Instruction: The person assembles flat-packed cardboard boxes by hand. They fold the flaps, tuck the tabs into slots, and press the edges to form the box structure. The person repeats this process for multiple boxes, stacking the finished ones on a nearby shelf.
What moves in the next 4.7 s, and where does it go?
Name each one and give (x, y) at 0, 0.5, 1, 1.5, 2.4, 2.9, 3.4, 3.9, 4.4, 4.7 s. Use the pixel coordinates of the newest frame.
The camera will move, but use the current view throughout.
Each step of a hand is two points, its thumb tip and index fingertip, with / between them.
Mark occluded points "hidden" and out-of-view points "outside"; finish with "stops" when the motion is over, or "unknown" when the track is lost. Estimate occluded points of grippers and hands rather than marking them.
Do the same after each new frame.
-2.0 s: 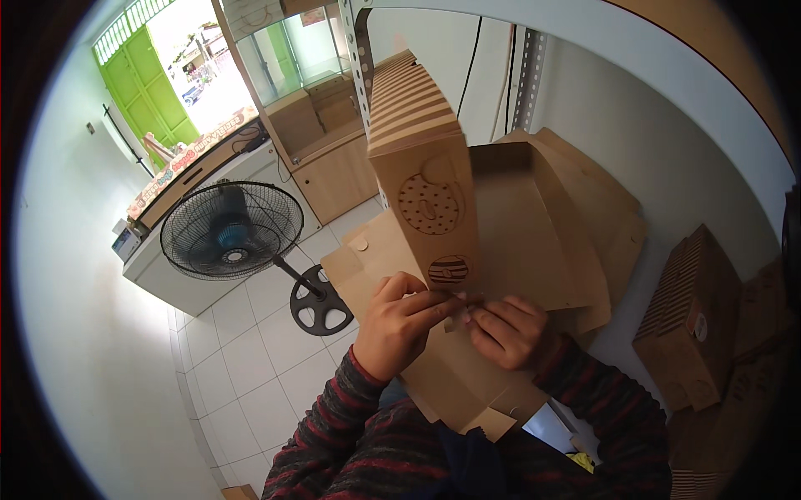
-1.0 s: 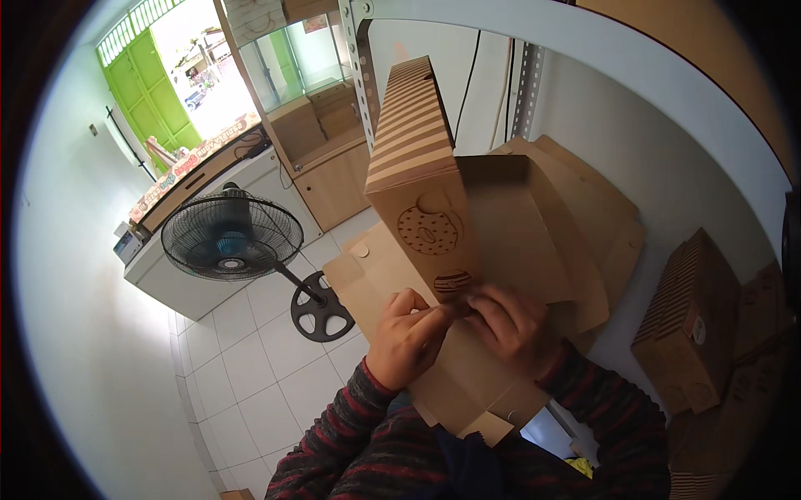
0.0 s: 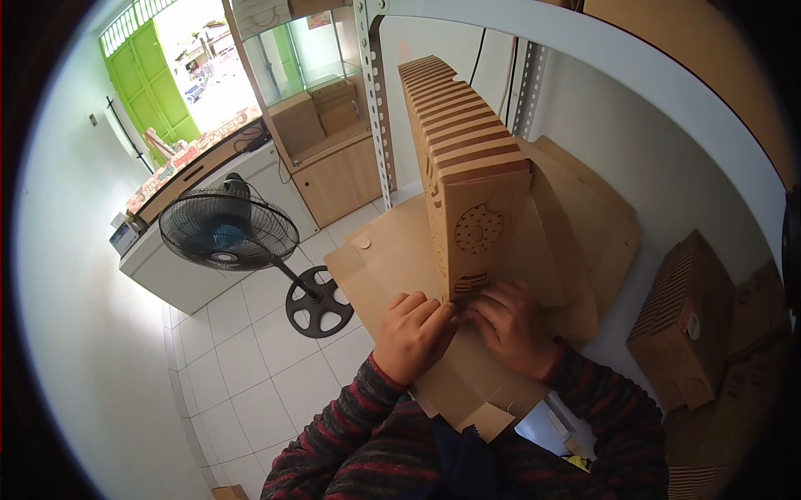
brown donut-print cardboard box: (482, 212) (427, 207) (433, 214) (427, 209) (416, 207) (412, 199) stops
left hand: (452, 321)/(448, 318) (380, 275)/(375, 276) (466, 325)/(484, 306) (457, 329)/(465, 321) (476, 298)/(481, 285) (471, 285)/(481, 281) (471, 288)/(480, 284) (465, 294)/(481, 288) (467, 314)/(482, 297) (464, 306)/(468, 298)
right hand: (470, 315)/(471, 308) (541, 348)/(542, 318) (534, 336)/(533, 337) (535, 318)/(537, 314) (502, 311)/(514, 297) (496, 311)/(498, 308) (494, 313)/(501, 313) (492, 317)/(494, 312) (491, 299)/(502, 292) (482, 308)/(495, 307)

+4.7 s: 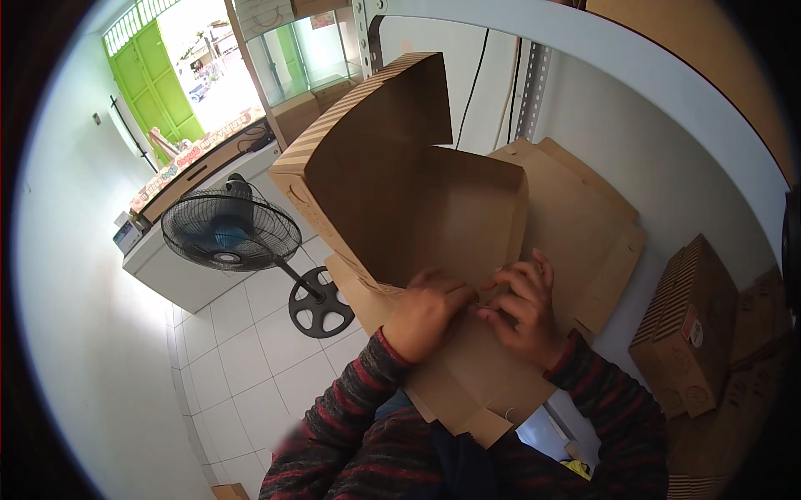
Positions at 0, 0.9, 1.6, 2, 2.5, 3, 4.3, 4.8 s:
brown donut-print cardboard box: (411, 203) (465, 226) (466, 214) (469, 218) (469, 216) (481, 239) (472, 241) (475, 244)
left hand: (464, 310)/(468, 302) (466, 386)/(450, 370) (392, 326)/(380, 312) (356, 312)/(333, 256) (398, 223)/(377, 185) (334, 191)/(363, 145) (371, 229)/(371, 228) (359, 238)/(366, 225)
right hand: (482, 313)/(495, 312) (582, 251)/(587, 227) (568, 294)/(567, 265) (569, 279)/(592, 243) (543, 233)/(558, 195) (595, 201)/(624, 161) (573, 230)/(569, 222) (570, 228)/(566, 220)

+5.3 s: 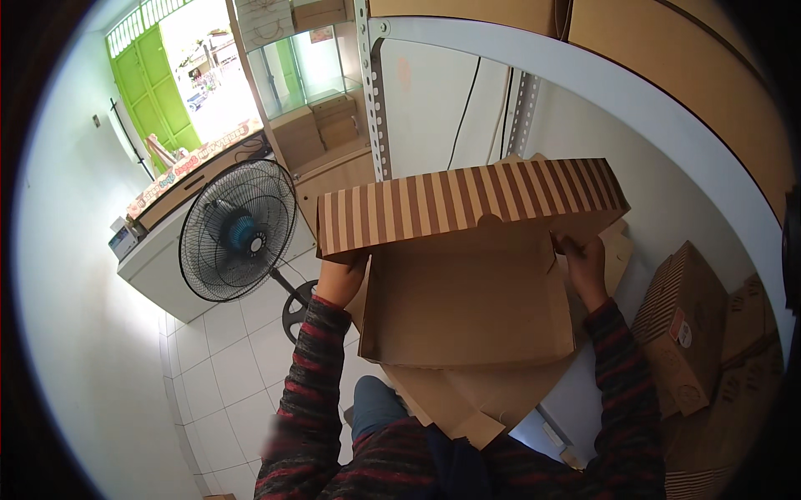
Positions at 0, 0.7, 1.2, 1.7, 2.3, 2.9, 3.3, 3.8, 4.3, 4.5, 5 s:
brown donut-print cardboard box: (468, 256) (473, 275) (475, 276) (470, 267) (466, 264) (467, 264) (467, 261) (470, 261) (470, 264) (469, 264) (453, 247)
left hand: (364, 250)/(367, 241) (379, 242)/(377, 216) (361, 256)/(360, 230) (388, 316)/(367, 281) (376, 303)/(372, 291) (366, 300)/(358, 297) (360, 273)/(363, 274) (370, 273)/(376, 277) (374, 266)/(386, 272) (376, 264)/(388, 269) (354, 309)/(358, 274)
right hand: (561, 232)/(558, 226) (562, 256)/(564, 236) (589, 272)/(589, 232) (512, 340)/(497, 272) (498, 329)/(482, 273) (489, 326)/(469, 287) (475, 351)/(470, 283) (481, 359)/(466, 296) (525, 275)/(548, 235) (521, 276)/(544, 232) (562, 239)/(541, 230)

